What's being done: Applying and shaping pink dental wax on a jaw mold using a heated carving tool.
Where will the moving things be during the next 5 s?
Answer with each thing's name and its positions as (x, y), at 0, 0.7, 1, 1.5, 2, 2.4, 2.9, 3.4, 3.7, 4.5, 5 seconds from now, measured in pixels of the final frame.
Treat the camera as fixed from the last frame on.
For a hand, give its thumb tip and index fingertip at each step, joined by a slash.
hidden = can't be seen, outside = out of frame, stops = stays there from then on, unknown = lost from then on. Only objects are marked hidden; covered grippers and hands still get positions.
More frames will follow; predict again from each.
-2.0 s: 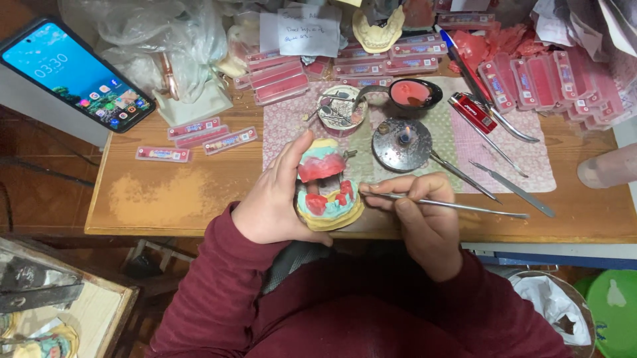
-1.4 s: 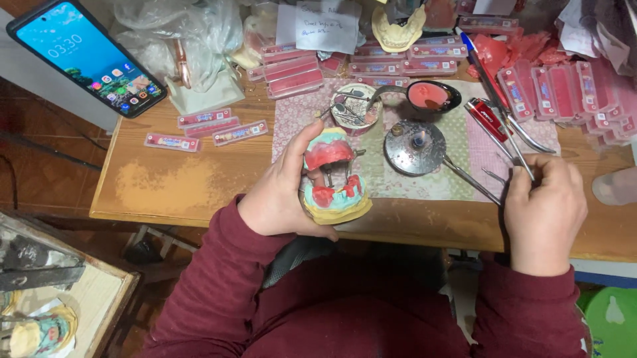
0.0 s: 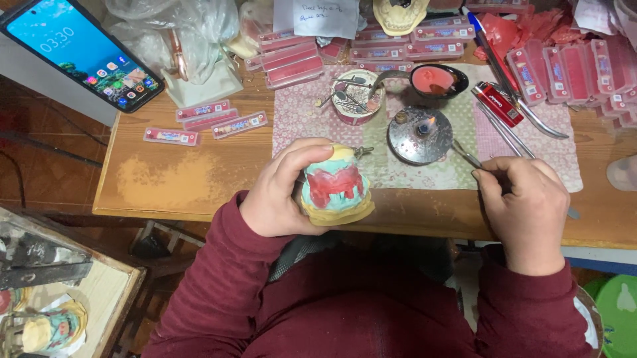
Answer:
metal wax spatula with pointed end: (485, 171) (478, 168) (478, 155) (473, 157) (478, 156) (484, 157) (481, 158) (470, 169) (464, 204) (387, 220) (372, 229)
left hand: (337, 221)/(328, 151) (336, 228)/(324, 137) (331, 236)/(308, 116) (332, 246)/(306, 117) (332, 245)/(295, 113) (329, 228)/(303, 110) (351, 162)/(349, 111) (351, 173)/(352, 129) (343, 186)/(344, 122) (316, 155)/(339, 126) (318, 158)/(339, 130)
right hand: (480, 173)/(490, 177) (458, 181)/(468, 142) (467, 148)/(457, 131) (482, 149)/(463, 143) (485, 148)/(466, 141) (493, 148)/(470, 142) (489, 152)/(463, 139) (455, 159)/(451, 148) (444, 181)/(449, 178) (356, 191)/(380, 189) (347, 191)/(368, 203)

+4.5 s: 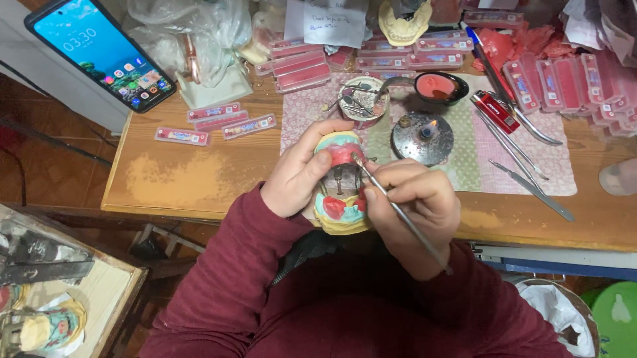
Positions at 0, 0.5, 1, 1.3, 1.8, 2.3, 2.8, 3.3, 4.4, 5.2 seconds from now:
metal wax spatula with pointed end: (400, 212) (388, 223) (385, 225) (386, 225) (380, 226) (435, 220) (480, 184) (410, 222) (391, 229) (483, 210)
left hand: (328, 153)/(349, 127) (330, 156)/(349, 131) (331, 158)/(349, 130) (331, 158)/(350, 131) (332, 158)/(350, 131) (331, 157)/(349, 131) (353, 181)/(349, 123) (355, 174)/(360, 135) (349, 177)/(360, 140) (354, 174)/(357, 138)
right hand: (366, 189)/(390, 186) (357, 189)/(378, 199) (355, 192)/(377, 203) (355, 191)/(378, 202) (350, 189)/(371, 204) (399, 184)/(421, 193) (455, 158)/(465, 150) (375, 195)/(397, 197) (359, 208)/(367, 205) (457, 200)/(467, 192)

